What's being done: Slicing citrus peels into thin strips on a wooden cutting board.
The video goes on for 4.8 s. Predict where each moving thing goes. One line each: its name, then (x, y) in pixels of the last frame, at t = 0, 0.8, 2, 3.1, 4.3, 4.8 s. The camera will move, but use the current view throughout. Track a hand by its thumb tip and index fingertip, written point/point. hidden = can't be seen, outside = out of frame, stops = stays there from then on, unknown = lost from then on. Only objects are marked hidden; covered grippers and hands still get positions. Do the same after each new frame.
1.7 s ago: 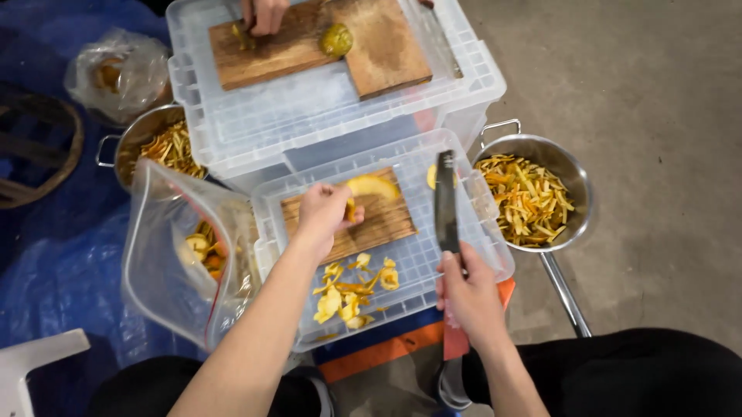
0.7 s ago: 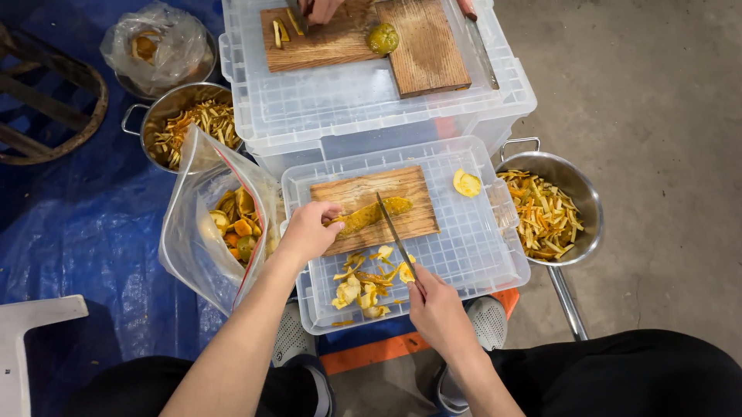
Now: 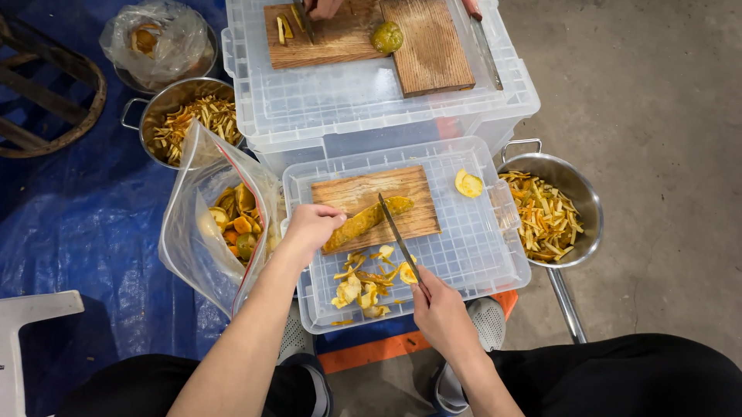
knife with dark blade and red handle: (406, 253) (407, 252) (410, 246) (393, 254) (392, 255) (377, 262)
yellow-green citrus peel: (364, 221) (377, 210) (380, 208) (375, 217) (360, 224) (356, 223)
left hand: (345, 218)/(345, 215) (379, 233)/(368, 222) (376, 236)/(383, 212) (360, 236)/(366, 234) (365, 233)/(347, 224) (342, 231)/(342, 230)
right hand: (415, 287)/(419, 266) (415, 285)/(409, 268) (417, 279)/(419, 259) (407, 294)/(407, 267) (399, 284)/(391, 290) (391, 299)/(389, 274)

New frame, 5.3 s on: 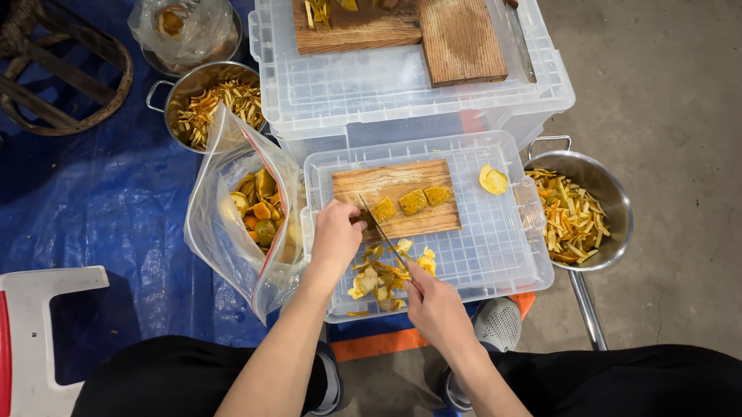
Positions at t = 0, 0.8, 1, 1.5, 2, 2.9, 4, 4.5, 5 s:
knife with dark blade and red handle: (392, 249) (429, 252) (421, 263) (418, 254) (423, 251) (412, 243) (408, 239) stops
yellow-green citrus peel: (376, 212) (397, 202) (398, 201) (395, 205) stops
left hand: (362, 222)/(360, 213) (390, 201)/(384, 197) (389, 200)/(385, 205) (385, 209)/(383, 218) (386, 211)/(384, 203) (382, 211)/(388, 223) (384, 208)/(386, 209) (382, 211)/(385, 207) (377, 214)/(381, 208)
right hand: (411, 286)/(408, 260) (435, 290)/(429, 272) (430, 299)/(418, 286) (426, 295)/(429, 270) (437, 287)/(435, 265) (426, 280)/(427, 254) (418, 271)/(418, 248) (420, 279)/(421, 253) (420, 283)/(420, 258)

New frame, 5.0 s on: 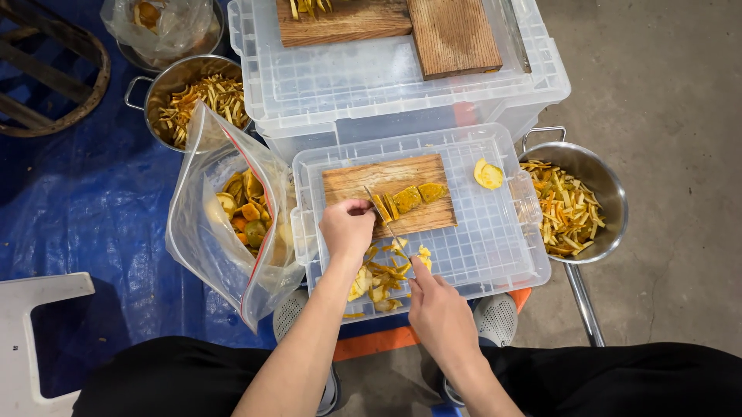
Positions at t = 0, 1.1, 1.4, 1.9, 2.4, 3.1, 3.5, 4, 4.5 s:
knife with dark blade and red handle: (399, 243) (395, 236) (392, 239) (393, 240) (396, 240) (467, 240) (479, 245) (476, 255) (469, 255)
yellow-green citrus peel: (388, 206) (387, 206) (384, 206) (385, 206) (390, 205) (421, 190) (432, 190) (448, 188) (452, 197)
left hand: (369, 213)/(373, 207) (370, 209)/(371, 206) (366, 211)/(370, 206) (365, 211)/(370, 205) (370, 207)/(372, 207) (416, 194)/(402, 185) (414, 197)/(416, 198) (446, 192)/(446, 185) (431, 196)/(441, 196)
right hand: (414, 284)/(413, 258) (407, 276)/(407, 249) (406, 277)/(406, 251) (407, 278)/(406, 254) (404, 272)/(397, 275) (462, 255)/(452, 259) (474, 258)/(464, 243) (470, 264)/(458, 257) (466, 266)/(453, 255)

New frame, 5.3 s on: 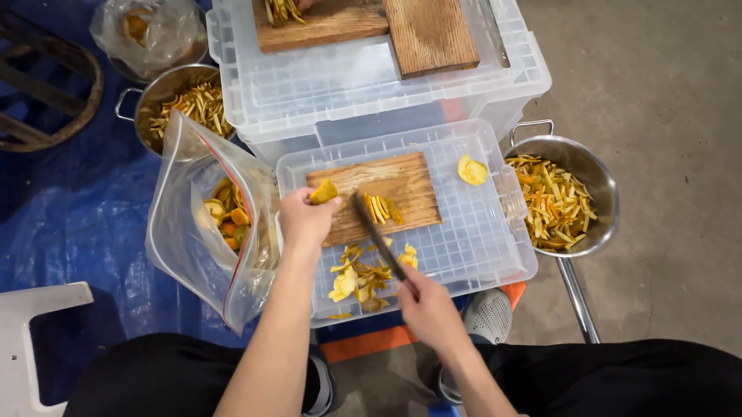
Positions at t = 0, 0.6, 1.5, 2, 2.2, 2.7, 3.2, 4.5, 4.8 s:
yellow-green citrus peel: (323, 192) (344, 207) (352, 214) (355, 212) (358, 210) (361, 210) (363, 207) (369, 207) (370, 209)
left hand: (338, 200)/(331, 196) (347, 206)/(350, 212) (351, 212)/(342, 210) (355, 218)/(345, 214) (359, 216)/(347, 213) (356, 216)/(361, 209) (354, 215)/(364, 216) (351, 217)/(354, 211) (351, 217)/(355, 212)
right hand: (401, 287)/(391, 264) (405, 284)/(393, 269) (404, 285)/(391, 276) (399, 280)/(402, 258) (401, 274)/(402, 252) (402, 283)/(402, 256) (398, 288)/(398, 263) (392, 287)/(395, 261) (390, 281)/(393, 257)

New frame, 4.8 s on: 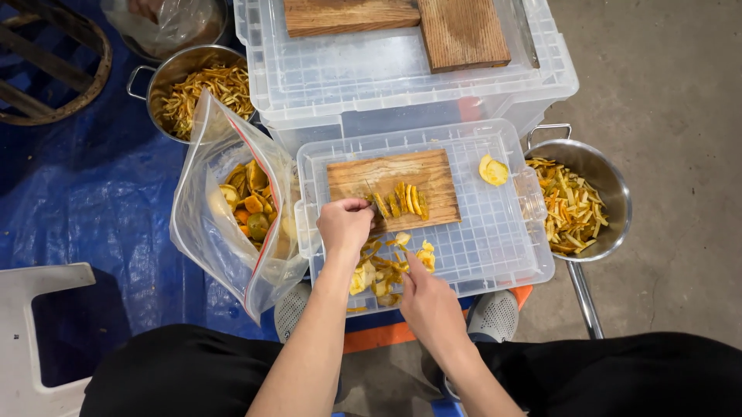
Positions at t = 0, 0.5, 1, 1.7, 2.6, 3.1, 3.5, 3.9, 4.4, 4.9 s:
knife with dark blade and red handle: (397, 242) (408, 241) (395, 243) (390, 241) (464, 267) (435, 262) (496, 256) (687, 272) outside outside
yellow-green citrus peel: (388, 204) (384, 204) (389, 203) (392, 204) (411, 201) (405, 186) (471, 163) hidden hidden hidden
left hand: (369, 211)/(373, 206) (373, 207)/(373, 207) (367, 212)/(371, 207) (365, 213)/(374, 215) (399, 191)/(390, 177) (411, 185)/(400, 183) (480, 163)/(467, 157) (578, 157)/(560, 161) (419, 207)/(424, 204) (591, 163)/(582, 155)
right hand: (407, 278)/(409, 253) (414, 276)/(404, 270) (404, 283)/(406, 259) (400, 278)/(402, 253) (470, 280)/(464, 291) (439, 272)/(446, 288) (494, 265)/(492, 279) (675, 279)/(661, 287) (740, 276)/(721, 293) (730, 290)/(717, 294)

